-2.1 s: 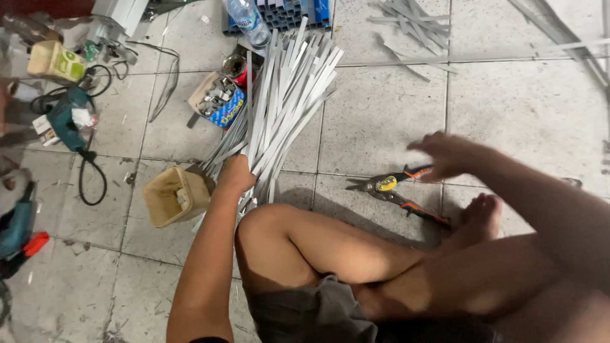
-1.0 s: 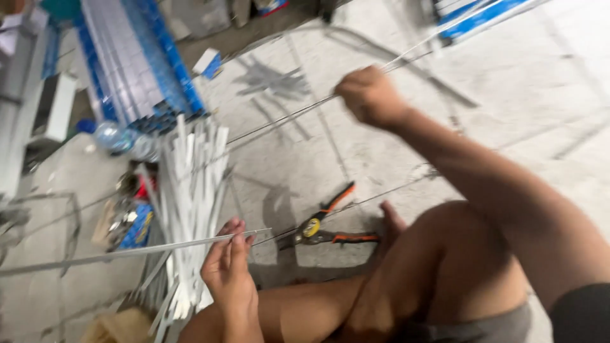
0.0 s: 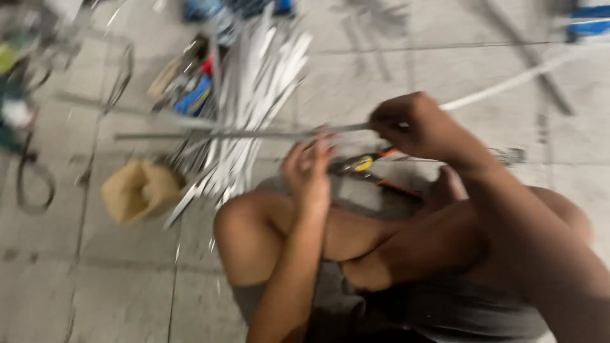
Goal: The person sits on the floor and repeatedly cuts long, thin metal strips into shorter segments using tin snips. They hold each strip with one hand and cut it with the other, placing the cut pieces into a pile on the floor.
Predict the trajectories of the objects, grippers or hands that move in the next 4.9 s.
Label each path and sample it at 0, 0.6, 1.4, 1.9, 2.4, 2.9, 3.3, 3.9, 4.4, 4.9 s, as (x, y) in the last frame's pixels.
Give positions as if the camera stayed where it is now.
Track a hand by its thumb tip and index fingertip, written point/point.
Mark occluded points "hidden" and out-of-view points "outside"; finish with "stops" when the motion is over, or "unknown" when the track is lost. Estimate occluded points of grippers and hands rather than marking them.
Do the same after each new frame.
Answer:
long metal strip: (410, 116) (373, 124) (375, 126) (382, 127) (382, 125) (382, 123) (386, 125) (386, 120) (379, 121) (386, 119)
short metal strip: (238, 134) (250, 135) (279, 142) (282, 142) (280, 142) (271, 142) (278, 141) (278, 136) (288, 136) (267, 137)
left hand: (326, 142)/(324, 139) (331, 134)/(331, 140) (161, 161)/(132, 162) (162, 164)/(136, 163) (163, 163)/(143, 161) (169, 164)/(148, 167) (172, 157)/(154, 162) (169, 155)/(149, 162) (167, 155)/(145, 160) (338, 132)/(331, 135)
right hand: (377, 133)/(375, 131) (358, 132)/(363, 125) (411, 118)/(422, 117) (417, 120)/(429, 120) (408, 119)/(437, 123) (394, 122)/(401, 119) (399, 126)/(397, 122) (394, 118)/(399, 116) (396, 113)/(398, 116) (381, 115)/(380, 111)

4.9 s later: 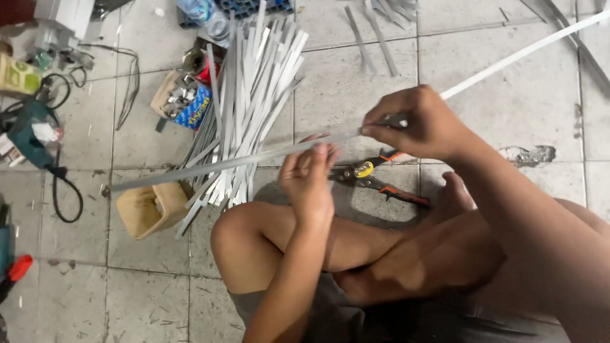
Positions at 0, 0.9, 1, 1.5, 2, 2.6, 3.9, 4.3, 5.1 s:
orange-handled tin snips: (372, 175) (372, 175) (372, 175) (372, 169) (360, 173) (345, 163) (372, 163) (371, 168) (371, 168)
long metal strip: (381, 125) (360, 134) (354, 129) (299, 128) (306, 118) (297, 126) (516, 19) (516, 19) (396, 126)
short metal strip: (243, 161) (237, 172) (231, 175) (175, 193) (181, 185) (179, 188) (221, 111) (213, 108) (256, 154)
left hand: (323, 147)/(316, 150) (318, 147)/(321, 141) (314, 146)/(316, 137) (277, 138)/(278, 132) (278, 134)/(281, 126) (277, 135)/(280, 128) (220, 174)/(219, 171) (209, 173)/(210, 158) (325, 163)/(328, 163)
right hand: (362, 131)/(361, 126) (360, 136)/(355, 131) (354, 127)/(348, 124) (404, 178)/(396, 152) (355, 211)/(354, 198) (346, 201)/(347, 193) (397, 189)/(387, 140) (437, 82)/(427, 61) (385, 124)/(370, 122)

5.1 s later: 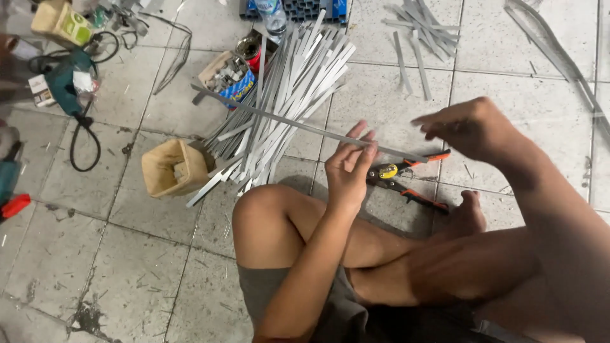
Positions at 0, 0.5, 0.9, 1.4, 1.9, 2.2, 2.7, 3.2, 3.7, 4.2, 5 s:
long metal strip: (457, 119) (401, 127) (381, 137) (360, 148) (342, 144) (340, 154) (347, 150) (344, 143) (350, 142) (389, 123) (363, 130)
short metal strip: (310, 129) (244, 137) (260, 135) (285, 148) (297, 131) (304, 136) (309, 140) (309, 138) (310, 139) (308, 139) (319, 133)
left hand: (371, 150)/(374, 151) (323, 138)/(325, 138) (352, 141)/(352, 142) (368, 151)/(371, 148) (250, 137)/(240, 120) (230, 135)/(198, 131) (230, 130)/(193, 125) (232, 128)/(201, 124) (221, 132)/(192, 133) (220, 131)/(193, 136) (223, 129)/(194, 128)
right hand: (429, 129)/(416, 124) (431, 131)/(425, 126) (409, 144)/(395, 135) (399, 149)/(394, 143) (422, 140)/(411, 141) (422, 150)/(415, 141) (431, 150)/(418, 144) (430, 155)/(410, 148) (435, 147)/(429, 143) (434, 141)/(426, 141) (444, 137)/(435, 134)

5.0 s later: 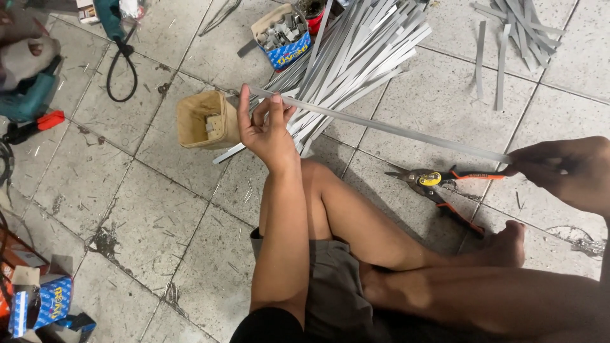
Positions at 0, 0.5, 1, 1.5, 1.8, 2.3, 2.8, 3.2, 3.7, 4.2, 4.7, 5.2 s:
orange-handled tin snips: (437, 185) (437, 185) (437, 185) (437, 185) (438, 189) (436, 197) (428, 191) (428, 180) (428, 177) (444, 176) (412, 191) (408, 201)
long metal strip: (457, 147) (468, 148) (463, 153) (448, 130) (430, 124) (427, 116) (425, 116) (424, 122) (426, 127) (609, 68) stops
short metal strip: (379, 125) (374, 124) (365, 128) (309, 128) (288, 123) (286, 110) (290, 112) (298, 114) (303, 116) (303, 114) (315, 58) (311, 61)
left hand: (275, 97)/(244, 87) (275, 99)/(250, 97) (470, 154)/(469, 146) (424, 132)/(423, 127) (411, 124)/(409, 123) (401, 117)/(398, 114) (402, 117)/(395, 113) (405, 122)/(401, 118) (408, 123)/(403, 118) (403, 123)/(397, 118) (288, 121)/(287, 119) (277, 124)/(278, 121)
right hand: (521, 163)/(511, 157) (519, 163)/(509, 161) (505, 164)/(497, 158) (471, 165)/(473, 155) (457, 231)/(465, 172) (411, 231)/(417, 221) (417, 233)/(412, 201) (401, 219)/(408, 211) (401, 210)/(410, 203) (415, 212)/(419, 203) (408, 223)/(441, 194) (497, 130)/(516, 113)

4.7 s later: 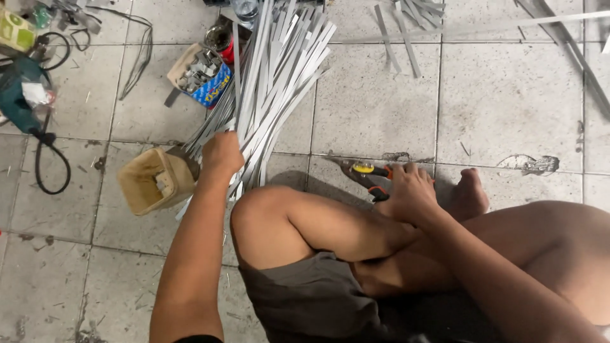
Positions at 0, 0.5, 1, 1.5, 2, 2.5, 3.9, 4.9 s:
long metal strip: (496, 25) (496, 25) (443, 29) (485, 91) (394, 134) (368, 129) (340, 150) (373, 142)
short metal strip: (236, 86) (235, 89) (208, 74) (235, 143) (192, 153) (238, 137) (282, 138) (290, 141)
left hand: (233, 152)/(232, 150) (224, 159)/(225, 155) (215, 162)/(220, 147) (371, 152)/(368, 156) (318, 142)/(319, 140) (346, 135)/(348, 142) (167, 148)/(137, 148) (178, 144)/(149, 145)
right hand: (377, 205)/(395, 168) (420, 94)/(430, 75) (490, 29)/(488, 31) (449, 97)/(438, 102) (411, 120)/(411, 124) (390, 135)/(377, 126) (409, 129)/(422, 130) (419, 136)/(419, 131)

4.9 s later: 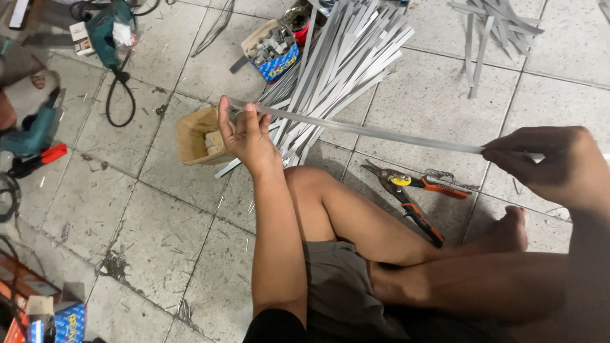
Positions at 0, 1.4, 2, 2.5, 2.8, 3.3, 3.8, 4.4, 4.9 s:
orange-handled tin snips: (406, 190) (406, 190) (406, 190) (406, 190) (408, 188) (433, 178) (414, 161) (410, 158) (424, 154)
long metal strip: (453, 146) (457, 134) (455, 135) (436, 119) (426, 113) (423, 105) (421, 106) (421, 105) hidden
short metal strip: (355, 129) (343, 118) (341, 123) (302, 123) (291, 117) (283, 107) (285, 108) stops
left hand: (250, 106)/(223, 100) (444, 138)/(442, 135) (425, 134)/(426, 127) (405, 122)/(406, 118) (389, 114)/(389, 111) (381, 105)/(379, 103) (380, 106)/(380, 104) (381, 106)/(381, 103) (373, 104)/(371, 103)
right hand: (488, 155)/(489, 150) (471, 138)/(475, 136) (468, 139)/(469, 137) (457, 140)/(456, 119) (417, 234)/(439, 170) (421, 214)/(424, 204) (406, 195)/(405, 189) (401, 191)/(403, 186) (402, 183)/(405, 177)

